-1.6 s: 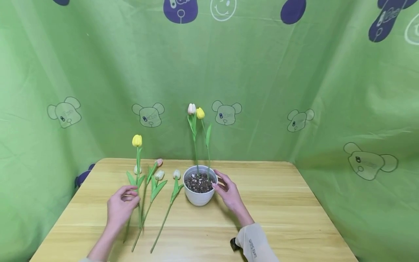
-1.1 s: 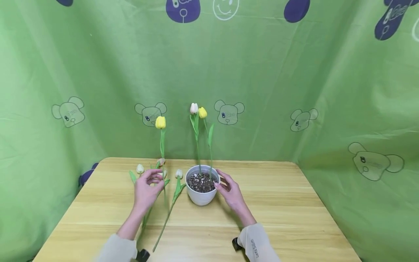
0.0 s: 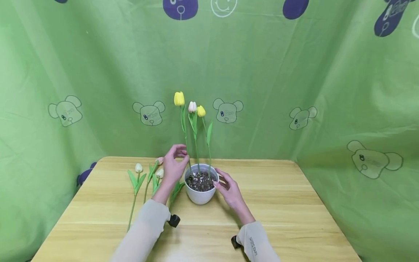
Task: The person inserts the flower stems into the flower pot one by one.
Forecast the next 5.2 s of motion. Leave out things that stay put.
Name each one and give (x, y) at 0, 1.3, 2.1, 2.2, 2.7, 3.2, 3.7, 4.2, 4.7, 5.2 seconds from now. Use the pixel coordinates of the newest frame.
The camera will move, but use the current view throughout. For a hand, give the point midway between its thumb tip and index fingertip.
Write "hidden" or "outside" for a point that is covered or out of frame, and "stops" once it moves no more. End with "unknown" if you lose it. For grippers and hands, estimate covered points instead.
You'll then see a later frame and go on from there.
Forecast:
yellow artificial tulip: (186, 137) (187, 143) (193, 144) stops
left hand: (198, 151) (200, 156) (203, 159) (203, 159) (203, 161) (203, 162) (203, 161) (203, 160) (198, 158) (175, 167)

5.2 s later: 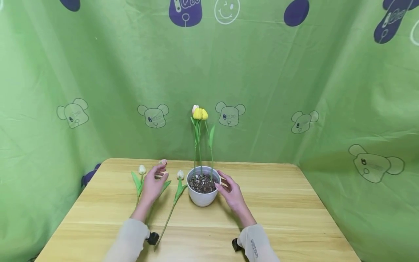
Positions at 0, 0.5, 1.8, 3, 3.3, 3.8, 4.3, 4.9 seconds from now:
white artificial tulip: (138, 198) (138, 198) (138, 201) (138, 195) (141, 190) (148, 185) (160, 173) (177, 156)
left hand: (178, 169) (149, 188) (149, 199) (148, 197) (151, 193) (159, 189) (171, 180) (188, 167)

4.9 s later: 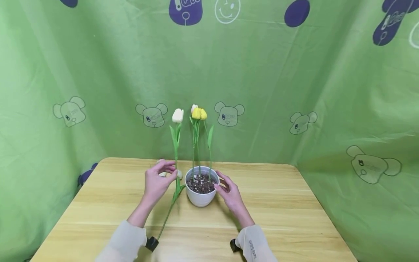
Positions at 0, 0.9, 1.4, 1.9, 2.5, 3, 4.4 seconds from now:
white artificial tulip: (176, 156) (194, 145) (198, 147) (201, 150) stops
left hand: (187, 167) (204, 154) (209, 154) (211, 157) stops

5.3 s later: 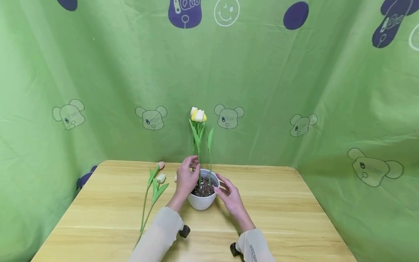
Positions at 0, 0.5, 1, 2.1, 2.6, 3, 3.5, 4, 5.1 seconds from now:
left hand: (209, 161) (209, 162) (196, 163) (152, 196) (153, 201) (156, 203) (155, 203) stops

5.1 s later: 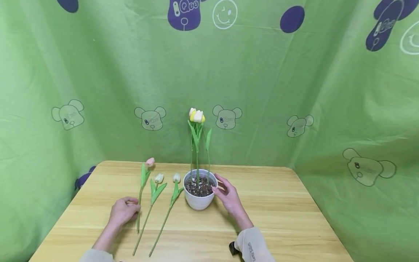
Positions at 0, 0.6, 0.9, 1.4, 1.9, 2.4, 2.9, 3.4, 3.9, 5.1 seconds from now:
pink artificial tulip: (141, 194) (142, 189) (144, 185) (147, 176) (153, 167) (159, 156) (171, 150) (182, 146) (186, 149) (189, 153)
left hand: (150, 204) (151, 200) (153, 197) (158, 190) (165, 184) (172, 177) (184, 169) (194, 163) (197, 164) (197, 168)

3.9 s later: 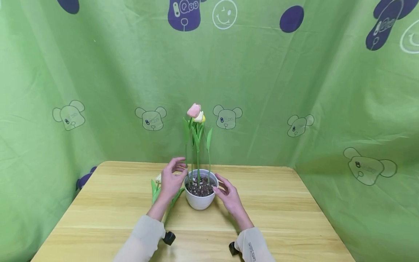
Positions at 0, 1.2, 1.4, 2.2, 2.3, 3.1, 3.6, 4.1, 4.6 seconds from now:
pink artificial tulip: (187, 149) (189, 153) (188, 153) (190, 156) (193, 156) (189, 155) (188, 153) stops
left hand: (198, 164) (197, 168) (197, 168) (198, 172) (199, 172) (197, 171) (198, 170) (197, 170) (188, 169)

